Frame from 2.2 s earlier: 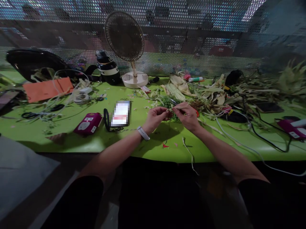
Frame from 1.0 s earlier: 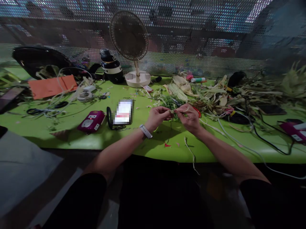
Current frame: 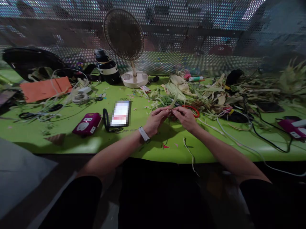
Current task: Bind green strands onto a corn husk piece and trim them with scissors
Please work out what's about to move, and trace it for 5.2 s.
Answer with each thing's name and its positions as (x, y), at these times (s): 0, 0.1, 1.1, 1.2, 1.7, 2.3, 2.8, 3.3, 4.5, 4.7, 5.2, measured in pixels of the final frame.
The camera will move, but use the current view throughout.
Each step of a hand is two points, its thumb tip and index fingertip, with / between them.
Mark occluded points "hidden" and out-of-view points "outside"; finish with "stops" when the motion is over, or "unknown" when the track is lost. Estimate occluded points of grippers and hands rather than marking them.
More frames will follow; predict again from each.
small corn husk piece: (171, 109) (171, 107) (172, 113) (171, 111) (165, 104) (161, 100) (155, 98) (161, 102) (172, 108) stops
yellow and red handled scissors: (185, 107) (185, 107) (185, 107) (185, 107) (183, 111) (186, 107) (185, 108) (180, 114) (181, 106) stops
left hand: (170, 110)/(168, 110) (170, 110)/(168, 109) (172, 113)/(171, 112) (171, 111)/(168, 110) (165, 104)/(162, 104) (161, 101)/(158, 100) (156, 98)/(153, 98) (162, 103)/(159, 102) (171, 111)/(169, 108) stops
right hand: (171, 112)/(170, 114) (170, 112)/(169, 114) (172, 114)/(172, 117) (174, 112)/(173, 115) (186, 116)/(187, 112) (188, 111)/(191, 112) (179, 113)/(185, 113) (172, 118)/(181, 117) (173, 109)/(172, 112) (173, 110)/(172, 112) (172, 112)/(171, 112)

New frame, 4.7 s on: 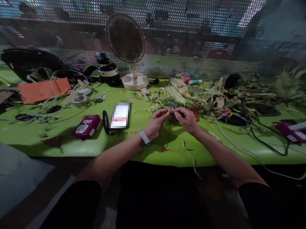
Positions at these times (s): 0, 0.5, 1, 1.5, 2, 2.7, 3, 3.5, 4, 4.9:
small corn husk piece: (172, 111) (171, 112) (173, 116) (174, 115) (175, 116) (176, 117) (175, 116) (174, 117) stops
left hand: (171, 113)/(169, 110) (171, 113)/(168, 111) (173, 117)/(169, 116) (174, 117)/(171, 116) (174, 117)/(173, 115) (175, 122)/(175, 117) (174, 118)/(172, 117) (174, 117)/(173, 117) (174, 118)/(171, 118) (173, 121)/(172, 121)
right hand: (173, 112)/(172, 114) (172, 115)/(171, 114) (175, 119)/(173, 119) (176, 119)/(175, 119) (176, 119)/(175, 119) (177, 118)/(177, 118) (176, 120)/(175, 120) (175, 118)/(176, 120) (175, 118)/(174, 120) (174, 120)/(173, 122)

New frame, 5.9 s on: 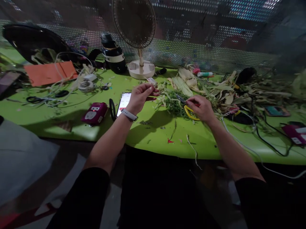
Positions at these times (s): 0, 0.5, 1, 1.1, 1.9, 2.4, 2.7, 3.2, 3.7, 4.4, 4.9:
small corn husk piece: (154, 87) (155, 89) (157, 93) (157, 93) (168, 106) (169, 103) (168, 108) (170, 107) (170, 108) (169, 105) (169, 103)
left hand: (155, 85)/(155, 88) (155, 87)/(155, 89) (155, 89)/(155, 90) (156, 90)/(156, 92) (166, 104)/(165, 104) (167, 105)/(168, 105) (168, 107)/(170, 106) (168, 107)/(171, 108) (169, 107)/(171, 107) (169, 109)/(168, 96) (169, 106)/(166, 95)
right hand: (187, 102)/(186, 103) (184, 97)/(183, 99) (163, 97)/(164, 98) (162, 98)/(161, 99) (173, 111)/(166, 111) (172, 104)/(170, 103) (170, 106)/(169, 105) (171, 106)/(171, 108) (171, 107)/(171, 109) (172, 105)/(173, 108) (174, 102)/(173, 103)

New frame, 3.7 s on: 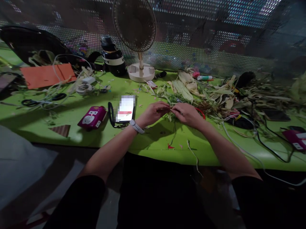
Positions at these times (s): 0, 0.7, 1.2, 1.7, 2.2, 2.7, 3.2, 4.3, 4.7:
left hand: (169, 111)/(171, 111) (170, 113)/(168, 100) (169, 111)/(167, 99) (170, 110)/(165, 97) (170, 111)/(168, 98) (170, 109)/(168, 107) (170, 109)/(168, 108) (173, 114)/(171, 110) (173, 113)/(171, 112)
right hand: (172, 112)/(171, 113) (173, 110)/(173, 112) (174, 107)/(174, 108) (174, 107)/(173, 109) (174, 106)/(174, 109) (175, 107)/(173, 109) (175, 105)/(174, 108) (173, 110)/(171, 112) (172, 112)/(172, 113)

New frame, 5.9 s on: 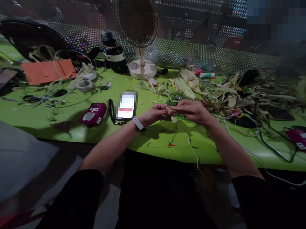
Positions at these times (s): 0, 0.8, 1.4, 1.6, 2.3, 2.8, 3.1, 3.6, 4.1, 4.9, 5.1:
right hand: (177, 112)/(169, 110) (176, 111)/(170, 112) (176, 115)/(169, 110) (173, 114)/(171, 111) (173, 112)/(173, 112) (172, 116)/(170, 116) (172, 114)/(172, 115) stops

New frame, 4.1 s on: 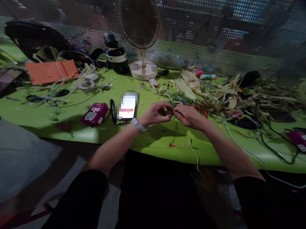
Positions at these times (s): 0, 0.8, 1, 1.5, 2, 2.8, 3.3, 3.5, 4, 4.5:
left hand: (172, 117)/(171, 113) (173, 114)/(171, 114) (174, 114)/(173, 114) (173, 112)/(170, 112) (173, 109)/(171, 112) (171, 108)/(169, 111) (173, 110)/(171, 111) stops
right hand: (173, 114)/(173, 116) (177, 114)/(173, 116) (179, 113)/(174, 115) (175, 112)/(173, 112) (176, 112)/(173, 113) (178, 112)/(171, 113) (179, 111)/(173, 111) (180, 110)/(173, 111) (178, 111)/(173, 112) (175, 112)/(173, 113)

